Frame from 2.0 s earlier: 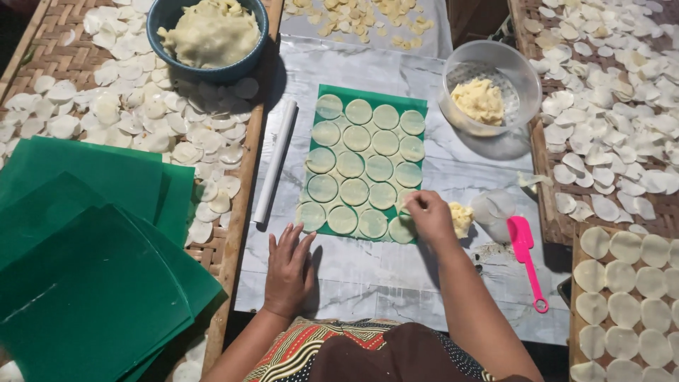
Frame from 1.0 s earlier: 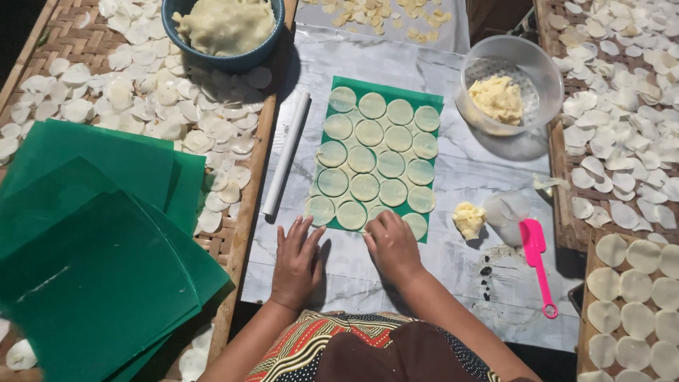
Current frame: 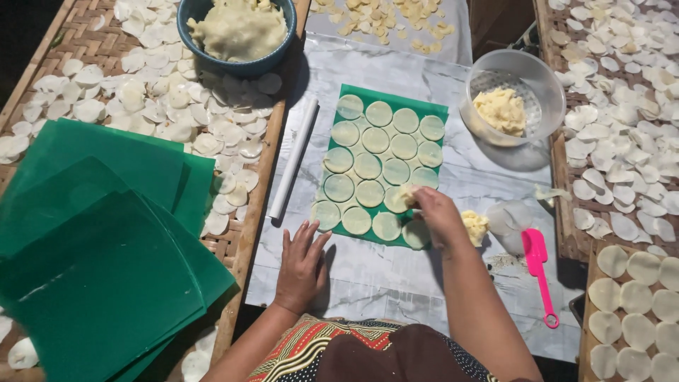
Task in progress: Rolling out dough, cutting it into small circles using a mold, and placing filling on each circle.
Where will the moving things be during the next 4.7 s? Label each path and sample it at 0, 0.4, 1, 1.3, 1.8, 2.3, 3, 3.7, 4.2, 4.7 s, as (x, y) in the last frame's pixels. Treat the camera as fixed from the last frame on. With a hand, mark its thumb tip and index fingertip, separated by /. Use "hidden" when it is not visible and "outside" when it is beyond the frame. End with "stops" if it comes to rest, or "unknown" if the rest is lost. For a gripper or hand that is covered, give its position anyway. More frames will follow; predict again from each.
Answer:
thin dough trimmings: (406, 196) (475, 217) (452, 208) (441, 204) (423, 196) (415, 183) (417, 160) (423, 138) (445, 134) (470, 212)
left hand: (323, 253)/(333, 230) (321, 258)/(331, 233) (320, 258)/(330, 232) (320, 255)/(329, 230) (309, 235)/(314, 213) (306, 235)/(313, 212) stops
right hand: (415, 194)/(408, 194) (475, 227)/(481, 214) (494, 245)/(507, 242) (511, 250)/(508, 238) (422, 199)/(422, 197) (420, 185)/(423, 185) (416, 166)/(419, 166) (423, 141)/(424, 138) (454, 132)/(449, 133) (478, 236)/(473, 212)

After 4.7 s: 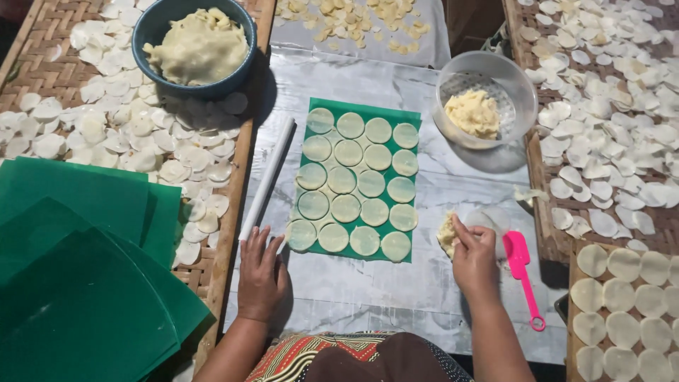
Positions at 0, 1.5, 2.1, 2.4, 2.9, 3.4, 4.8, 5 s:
thin dough trimmings: (450, 220) (361, 192) (373, 164) (362, 166) (377, 133) (366, 139) hidden hidden
right hand: (459, 244)/(452, 219) (363, 196)/(361, 194) (372, 169)/(376, 160) (363, 167)/(368, 167) (380, 134)/(387, 130) (370, 143)/(371, 143) (469, 255)/(482, 242) (481, 259)/(482, 241)

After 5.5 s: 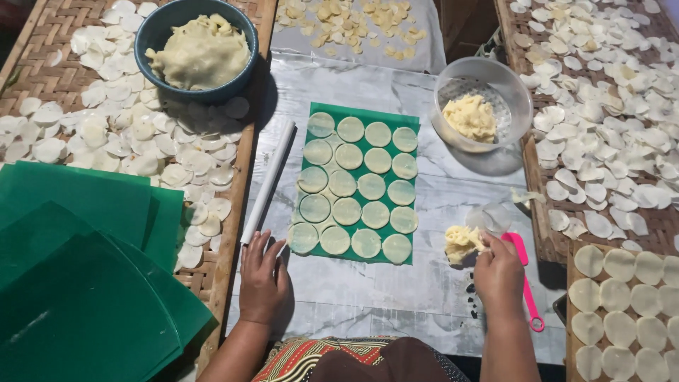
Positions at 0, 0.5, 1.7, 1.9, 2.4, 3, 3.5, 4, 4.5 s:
thin dough trimmings: hidden hidden (343, 146) (339, 148) (338, 165) (341, 166) (329, 193) (342, 201) (329, 228)
right hand: (489, 256)/(484, 237) (480, 228)/(481, 226) (344, 144)/(346, 141) (340, 147)/(343, 144) (340, 163)/(342, 159) (339, 166)/(342, 160) (332, 200)/(331, 193) (341, 210)/(339, 191) (328, 229)/(335, 223)

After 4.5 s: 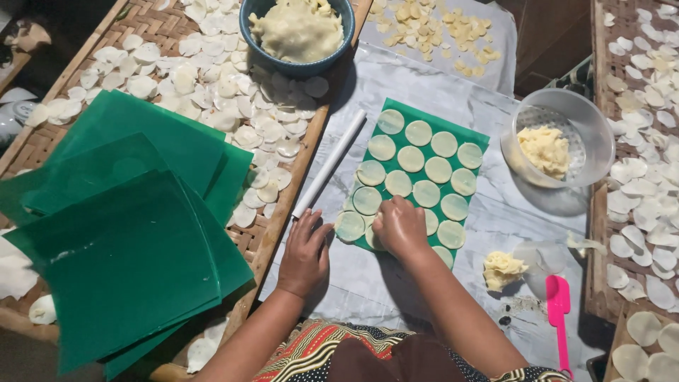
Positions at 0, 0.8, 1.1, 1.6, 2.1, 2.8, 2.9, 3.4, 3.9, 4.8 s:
small lump of yellow dough scraps: (503, 270) (503, 270) (503, 270) (503, 270) (503, 270) (503, 270) (503, 270) (503, 270) (505, 265) (521, 216)
thin dough trimmings: (377, 221) (343, 202) (342, 176) (349, 183) (425, 175) (524, 272) (537, 274) (547, 277) hidden hidden
left hand: (324, 242)/(333, 225) (326, 240)/(333, 225) (326, 240)/(334, 224) (326, 242)/(334, 226) (327, 244)/(336, 226) (323, 246)/(335, 224) (322, 243)/(332, 222) (347, 238)/(357, 217) (440, 255)/(461, 238) (506, 221)/(526, 212)
right hand: (376, 222)/(383, 218) (345, 214)/(348, 206) (348, 174)/(346, 170) (351, 185)/(352, 178) (430, 172)/(426, 165) (521, 277)/(527, 268) (537, 281)/(542, 268) (558, 281)/(559, 278) (504, 271)/(529, 264) (512, 245)/(523, 227)

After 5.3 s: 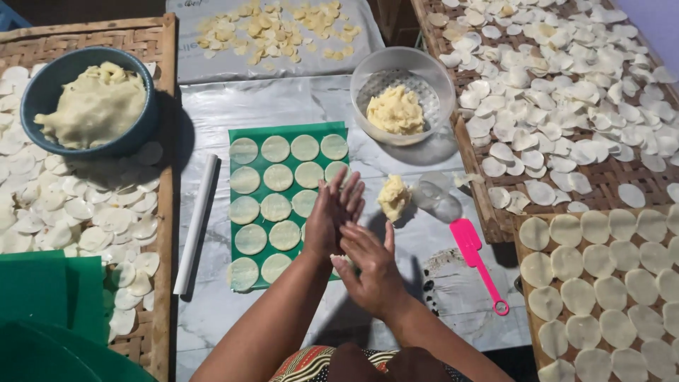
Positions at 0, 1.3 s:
left hand: (318, 183)/(345, 167) (208, 303)/(226, 282)
right hand: (336, 261)/(338, 247) (332, 298)/(335, 292)

